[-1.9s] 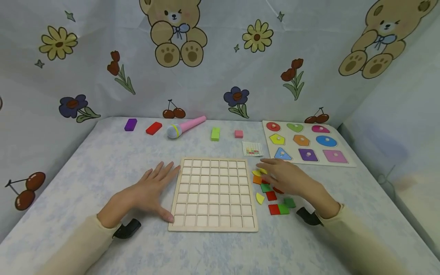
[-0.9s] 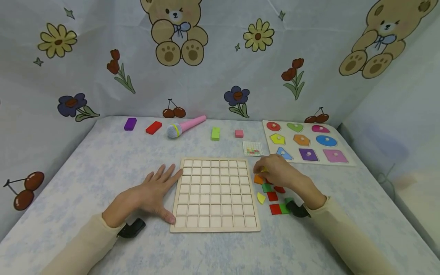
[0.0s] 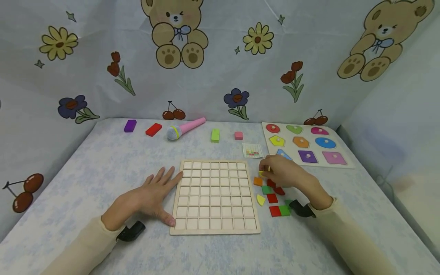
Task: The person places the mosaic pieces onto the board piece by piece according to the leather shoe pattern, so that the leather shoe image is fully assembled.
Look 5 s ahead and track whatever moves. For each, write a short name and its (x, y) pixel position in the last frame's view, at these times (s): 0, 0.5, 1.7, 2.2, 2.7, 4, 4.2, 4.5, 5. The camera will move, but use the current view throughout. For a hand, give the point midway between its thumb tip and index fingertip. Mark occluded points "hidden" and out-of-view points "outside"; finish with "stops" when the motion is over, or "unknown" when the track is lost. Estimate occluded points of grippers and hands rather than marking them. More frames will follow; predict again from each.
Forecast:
yellow cut-corner mosaic tile: (261, 173) (244, 174) (198, 185) (196, 187) (195, 189) stops
right hand: (263, 176) (246, 175) (203, 184) (200, 186) (197, 187) (260, 189) (263, 198) (263, 204) (262, 199)

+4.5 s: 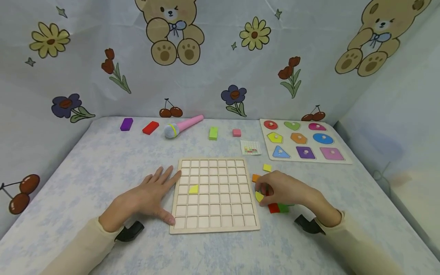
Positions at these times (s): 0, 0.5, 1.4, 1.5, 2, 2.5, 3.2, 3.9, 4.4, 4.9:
yellow cut-corner mosaic tile: (259, 196) (256, 192) (228, 183) (224, 184) (213, 188) stops
right hand: (262, 201) (260, 196) (233, 185) (228, 185) (218, 188) (219, 190) (215, 190) (226, 179) (266, 171) (270, 171)

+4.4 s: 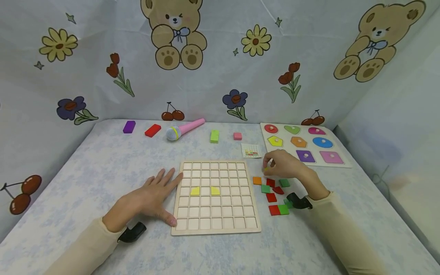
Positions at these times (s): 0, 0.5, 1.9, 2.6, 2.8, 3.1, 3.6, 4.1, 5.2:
yellow square mosaic tile: (267, 171) (266, 169) (205, 199) stops
orange square mosaic tile: (257, 180) (257, 180) (257, 180) (257, 180) (257, 180) (257, 180) (256, 180) (251, 179) (194, 200)
right hand: (266, 173) (270, 174) (210, 202) (212, 204) (212, 199) (228, 193) (259, 186) (254, 183) (196, 205)

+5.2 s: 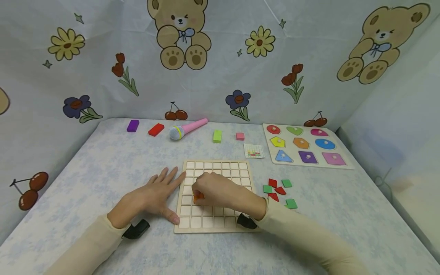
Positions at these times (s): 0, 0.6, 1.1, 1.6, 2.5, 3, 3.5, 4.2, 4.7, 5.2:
teal-green square mosaic tile: (268, 189) (268, 189) (267, 188) (267, 187) (259, 183) (232, 190) (199, 206) (195, 209) stops
right hand: (200, 203) (204, 206) (245, 190) (268, 190) (260, 188) (232, 194) (202, 210) (205, 217) (206, 220) (234, 200)

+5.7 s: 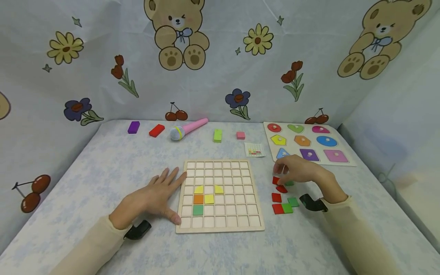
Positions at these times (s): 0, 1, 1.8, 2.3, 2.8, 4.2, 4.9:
red square mosaic tile: (276, 180) (265, 179) (212, 202) (209, 210) stops
red square mosaic tile: (278, 209) (278, 209) hidden hidden hidden (273, 205) (225, 205)
right hand: (279, 180) (269, 179) (216, 200) (215, 210) (225, 210) (276, 210) (227, 208)

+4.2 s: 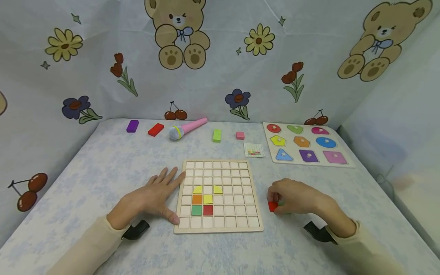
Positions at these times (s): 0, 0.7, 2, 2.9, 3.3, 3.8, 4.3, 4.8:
red square mosaic tile: (273, 206) (225, 205) (219, 210) stops
bright green square mosaic tile: (284, 206) (284, 206) (284, 206) (267, 205) (244, 207) (229, 210) stops
right hand: (275, 211) (227, 209) (271, 209) (268, 209) (244, 211) (228, 215) (233, 217) (271, 186)

